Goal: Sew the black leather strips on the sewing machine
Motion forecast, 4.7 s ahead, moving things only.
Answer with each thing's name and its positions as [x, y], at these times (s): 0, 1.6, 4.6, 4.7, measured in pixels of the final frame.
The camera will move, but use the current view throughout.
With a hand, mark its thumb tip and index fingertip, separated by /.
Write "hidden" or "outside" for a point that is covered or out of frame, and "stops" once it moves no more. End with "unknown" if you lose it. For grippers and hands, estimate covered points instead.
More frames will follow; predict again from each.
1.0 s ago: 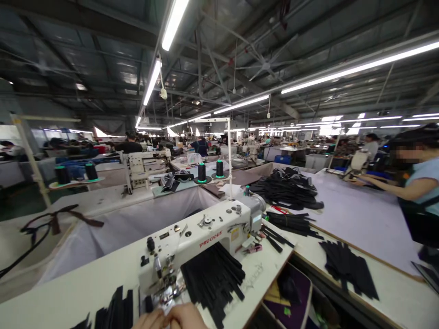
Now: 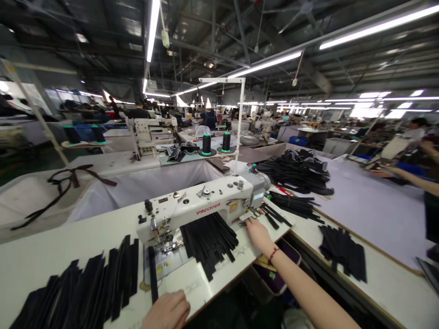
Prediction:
left hand: [188, 309]/[188, 317] [151, 262]/[153, 265] [160, 251]/[161, 255] [161, 251]/[162, 255]

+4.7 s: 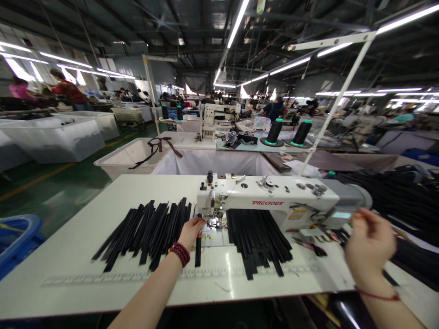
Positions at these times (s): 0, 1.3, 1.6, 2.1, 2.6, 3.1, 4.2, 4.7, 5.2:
right hand: [352, 217]/[356, 210] [214, 222]/[213, 228] [215, 222]/[214, 229] [216, 221]/[215, 229] [216, 222]/[214, 229] [216, 221]/[214, 228] [217, 222]/[213, 226] [212, 221]/[215, 217] [213, 221]/[214, 220]

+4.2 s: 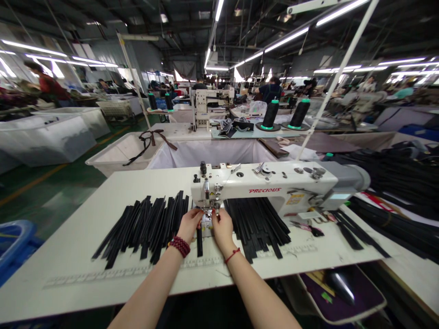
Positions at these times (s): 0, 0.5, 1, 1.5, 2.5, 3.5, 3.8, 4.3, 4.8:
left hand: [206, 211]/[204, 215] [208, 210]/[205, 215] [205, 209]/[202, 213] [204, 211]/[199, 212] [204, 230]/[204, 232] [203, 212]/[202, 215] [204, 214]/[204, 215] [204, 212]/[204, 213] [206, 211]/[205, 212]
right hand: [215, 212]/[212, 217] [210, 212]/[213, 208] [211, 212]/[212, 211] [212, 212]/[213, 208] [211, 225]/[207, 220] [214, 227]/[210, 224] [214, 227]/[209, 225] [215, 227]/[208, 225] [216, 221]/[212, 216]

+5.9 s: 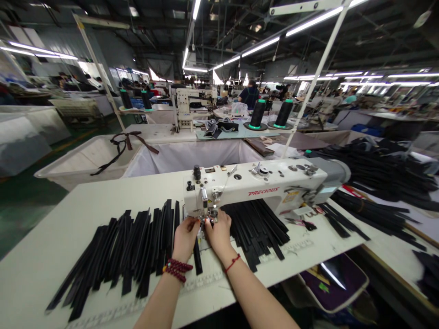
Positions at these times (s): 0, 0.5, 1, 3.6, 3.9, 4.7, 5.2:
right hand: [209, 221]/[209, 215] [207, 221]/[207, 215] [205, 220]/[206, 218] [340, 169]/[343, 161] [223, 234]/[216, 231] [212, 220]/[208, 218] [212, 220]/[209, 218]

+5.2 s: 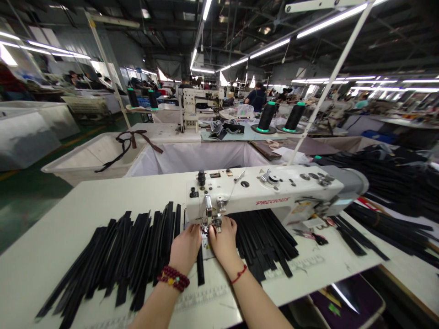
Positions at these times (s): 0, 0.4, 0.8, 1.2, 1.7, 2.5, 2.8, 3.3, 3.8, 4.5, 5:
left hand: [197, 231]/[199, 231] [198, 231]/[200, 230] [198, 230]/[199, 232] [198, 230]/[199, 232] [200, 232]/[203, 230] [202, 240]/[206, 239] [189, 256]/[198, 247] [192, 247]/[200, 236] [191, 265]/[204, 252] [195, 253]/[205, 239] [195, 253]/[203, 241]
right hand: [215, 227]/[212, 224] [211, 229]/[209, 224] [209, 227]/[207, 224] [209, 227]/[205, 226] [212, 227]/[209, 225] [230, 213]/[230, 217] [231, 212]/[231, 209] [207, 292]/[199, 268] [206, 303]/[199, 271] [212, 288]/[202, 270] [210, 226]/[209, 224]

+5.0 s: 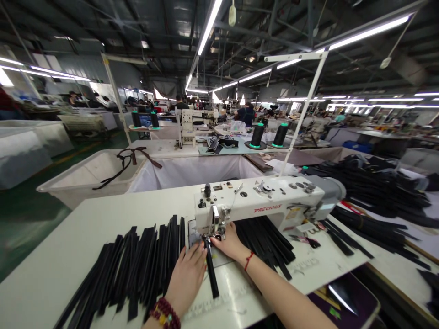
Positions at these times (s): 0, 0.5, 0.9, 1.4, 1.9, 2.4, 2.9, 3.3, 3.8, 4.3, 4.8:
black leather strip: [211, 269] [212, 270] [211, 266] [210, 262] [210, 254] [208, 246] [205, 243] [202, 233] [198, 222] [195, 212] [199, 314]
left hand: [201, 263]/[208, 251] [201, 263]/[208, 251] [201, 259]/[207, 247] [202, 271]/[209, 257] [201, 262]/[207, 249] [201, 256]/[206, 245] [204, 254]/[207, 244] [203, 254]/[207, 243] [203, 252]/[207, 242] [201, 235]/[206, 231] [194, 327]/[204, 298]
right hand: [213, 236]/[213, 234] [216, 234]/[213, 236] [217, 233]/[214, 234] [221, 309]/[215, 292] [215, 286]/[214, 280] [214, 260]/[211, 261] [213, 249]/[209, 248] [224, 301]/[216, 291] [225, 302]/[216, 293] [225, 303]/[215, 296] [227, 305]/[216, 300]

